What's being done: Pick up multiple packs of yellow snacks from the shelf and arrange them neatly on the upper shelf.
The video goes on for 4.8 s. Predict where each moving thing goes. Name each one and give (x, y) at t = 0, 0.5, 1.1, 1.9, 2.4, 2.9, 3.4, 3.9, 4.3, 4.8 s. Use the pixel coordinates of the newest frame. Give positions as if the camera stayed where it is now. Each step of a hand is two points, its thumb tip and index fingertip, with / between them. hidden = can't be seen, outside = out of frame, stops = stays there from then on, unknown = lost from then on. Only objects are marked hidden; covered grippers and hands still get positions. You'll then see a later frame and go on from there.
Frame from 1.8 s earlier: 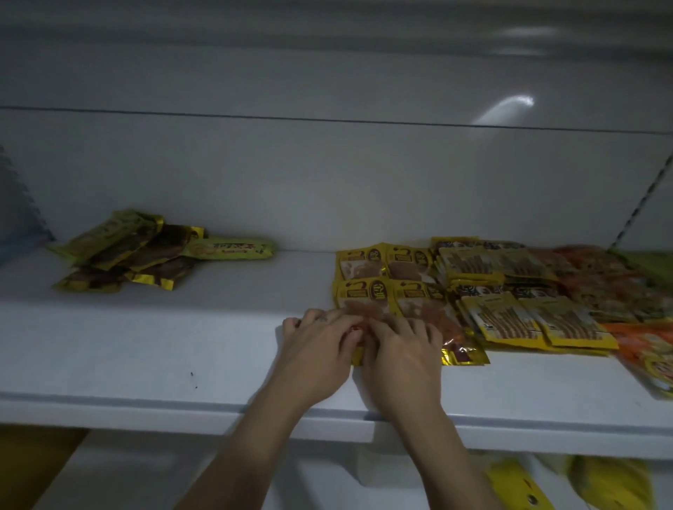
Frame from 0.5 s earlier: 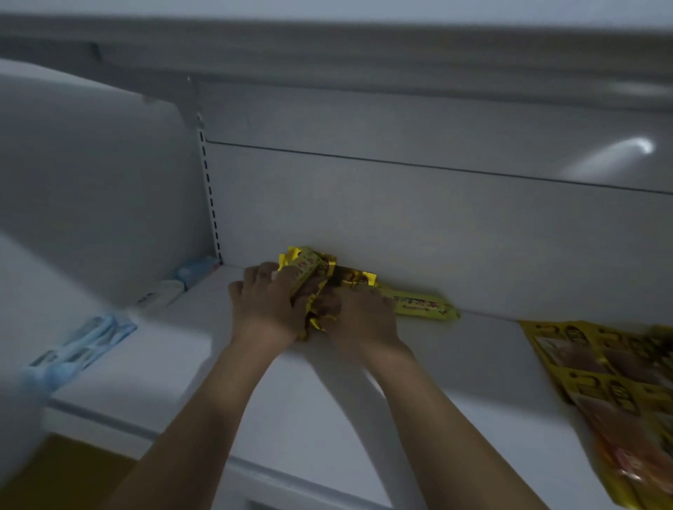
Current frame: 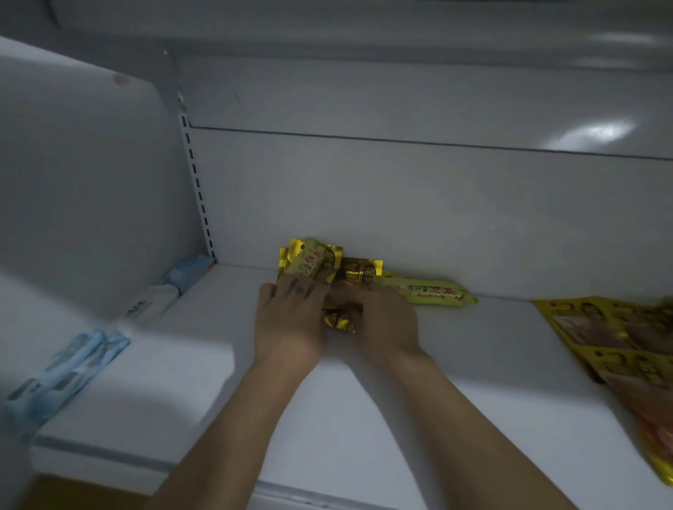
yellow and brown snack pouch: (330, 268) (339, 281) (377, 343) (473, 343) (617, 349) (661, 346) (601, 326) stops
yellow and brown snack pouch: (355, 282) (360, 310) (424, 387) (540, 392) outside outside (664, 331) stops
yellow-green snack bar: (305, 263) (304, 267) (330, 310) stops
left hand: (308, 324)/(319, 297) (313, 296)/(315, 307) (397, 357)/(380, 319) (487, 366)/(483, 341) (633, 379)/(626, 337) outside (625, 331)/(598, 308) (645, 350)/(642, 318) (619, 328)/(594, 297) (403, 324)/(379, 312)
right hand: (334, 316)/(332, 293) (391, 283)/(385, 283) (469, 388)/(440, 359) (543, 390)/(550, 386) outside outside outside outside/(646, 333) (662, 321)/(642, 290) (421, 329)/(416, 306)

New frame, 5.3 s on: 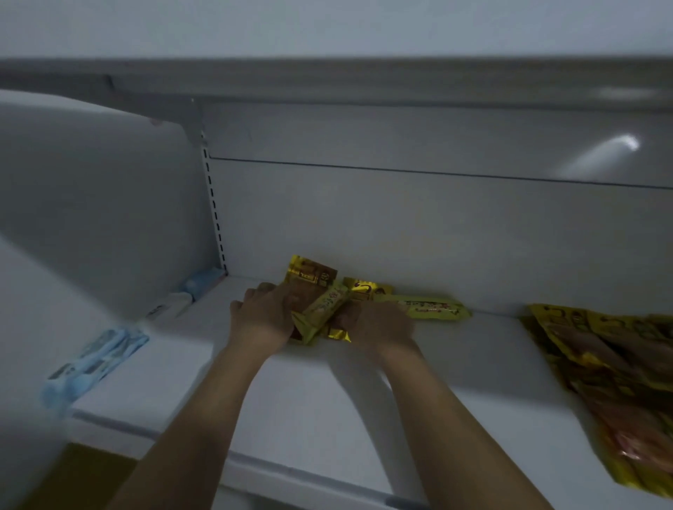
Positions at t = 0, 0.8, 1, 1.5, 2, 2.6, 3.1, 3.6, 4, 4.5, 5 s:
yellow and brown snack pouch: (305, 284) (305, 281) (301, 265) (415, 282) (647, 419) outside (670, 458) outside outside stops
yellow and brown snack pouch: (352, 310) (357, 309) (368, 286) (491, 304) outside outside outside outside stops
yellow and brown snack pouch: (291, 324) (291, 324) (291, 324) (291, 324) (291, 324) (291, 324) (291, 324) (291, 324) (291, 324) (291, 324) (292, 301)
left hand: (280, 298)/(292, 283) (289, 304)/(291, 285) (292, 292)/(291, 270) (418, 313)/(401, 282) outside/(666, 412) outside outside outside (565, 431)/(511, 366) (307, 356)/(297, 338) (279, 329)/(289, 309)
right hand: (342, 314)/(356, 317) (346, 328)/(351, 302) (365, 310)/(365, 279) (483, 318)/(496, 288) outside outside outside outside (566, 400)/(568, 341) (329, 349)/(331, 306) (278, 333)/(276, 307)

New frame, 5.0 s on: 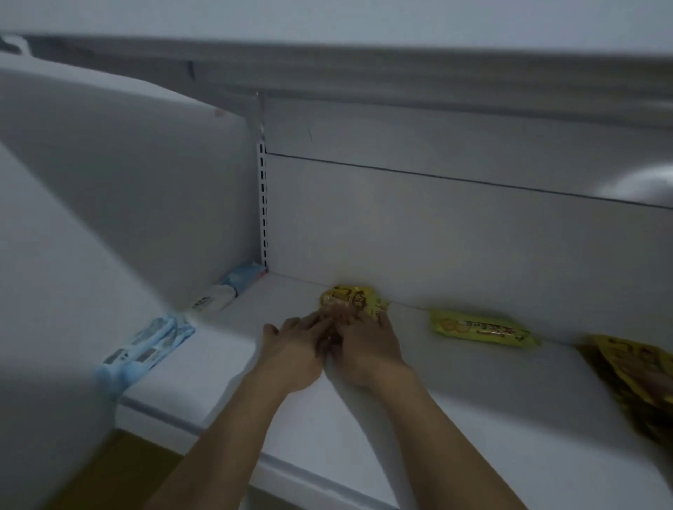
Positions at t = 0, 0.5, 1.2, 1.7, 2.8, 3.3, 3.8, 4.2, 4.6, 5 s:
yellow and brown snack pouch: (342, 307) (332, 316) (325, 300) (361, 277) outside (654, 363) (650, 368) (655, 366) (662, 375) (662, 375)
yellow-green snack bar: (379, 306) (379, 306) (379, 306) (379, 306) (379, 306) (379, 306) (379, 306) (379, 306) (379, 306) (393, 322)
left hand: (330, 335)/(335, 314) (316, 335)/(315, 326) (293, 318)/(305, 296) (349, 292)/(357, 278) outside outside outside outside/(655, 357) (532, 345)/(514, 320) (405, 352)/(387, 336)
right hand: (326, 338)/(322, 311) (330, 345)/(330, 327) (322, 316)/(338, 277) (369, 299)/(367, 271) outside outside outside/(669, 385) outside (544, 353)/(542, 334) (432, 345)/(426, 317)

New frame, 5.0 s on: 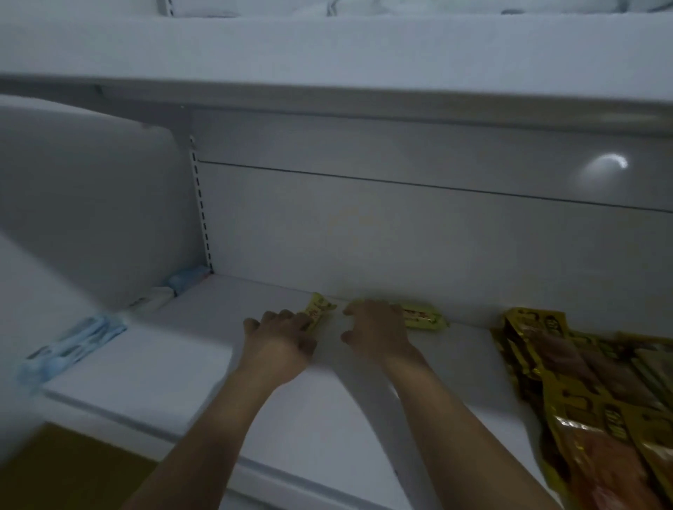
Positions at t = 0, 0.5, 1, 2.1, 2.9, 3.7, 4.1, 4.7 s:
yellow-green snack bar: (313, 312) (323, 307) (334, 312) (326, 286) (346, 317) (344, 313) (347, 305) (355, 281)
yellow-green snack bar: (414, 317) (388, 313) (378, 319) (375, 301) (367, 328) (369, 334) (371, 304) (377, 282)
left hand: (311, 336)/(306, 325) (321, 330)/(316, 302) (336, 322)/(329, 303) (328, 312)/(317, 278) (340, 321)/(340, 293) (357, 332)/(355, 308) (350, 329)/(348, 298) (359, 312)/(347, 281)
right hand: (346, 331)/(345, 307) (406, 328)/(403, 300) (390, 336)/(401, 310) (377, 316)/(392, 299) (353, 343)/(369, 309) (358, 340)/(367, 311) (364, 317)/(380, 288) (369, 306)/(387, 270)

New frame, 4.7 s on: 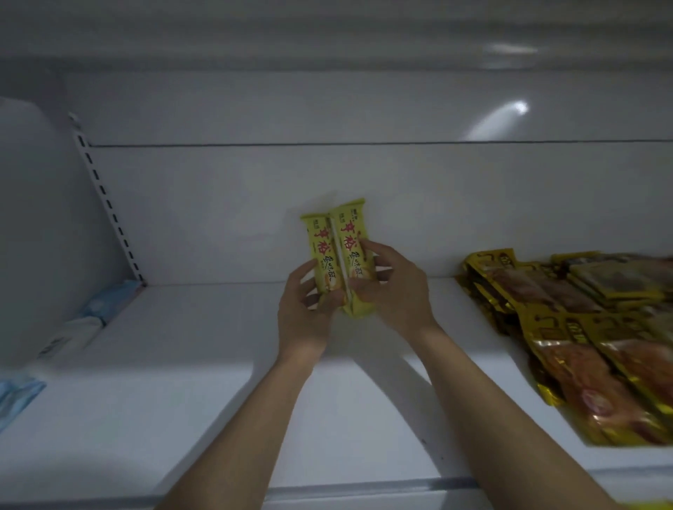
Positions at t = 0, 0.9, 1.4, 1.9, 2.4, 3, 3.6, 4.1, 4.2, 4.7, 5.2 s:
yellow-green snack bar: (326, 260) outside hidden hidden hidden outside outside outside outside outside outside
yellow-green snack bar: (354, 256) outside hidden hidden hidden outside outside outside outside outside outside
left hand: (341, 292)/(321, 262) outside unknown
right hand: (350, 283)/(360, 241) outside unknown

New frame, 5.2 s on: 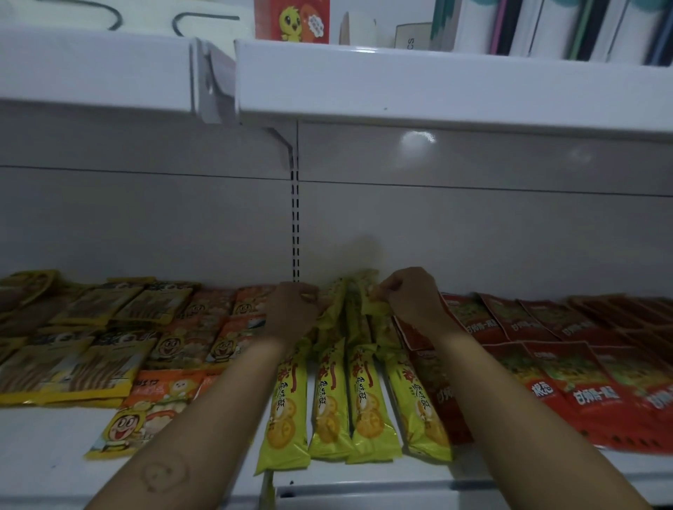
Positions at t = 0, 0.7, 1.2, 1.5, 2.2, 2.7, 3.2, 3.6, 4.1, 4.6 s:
left hand: (328, 299)/(316, 289) (318, 306)/(313, 304) (326, 309)/(316, 299) (307, 362)/(290, 350) (321, 399)/(300, 370) (299, 363)/(285, 362) (323, 302)/(306, 317) (330, 303)/(317, 318) (336, 300)/(312, 330) (330, 333)/(307, 323)
right hand: (385, 290)/(380, 293) (388, 310)/(381, 303) (374, 312)/(366, 296) (402, 365)/(399, 341) (391, 394)/(402, 400) (397, 359)/(403, 348) (367, 300)/(376, 297) (355, 302)/(365, 289) (355, 301)/(367, 287) (366, 337)/(374, 328)

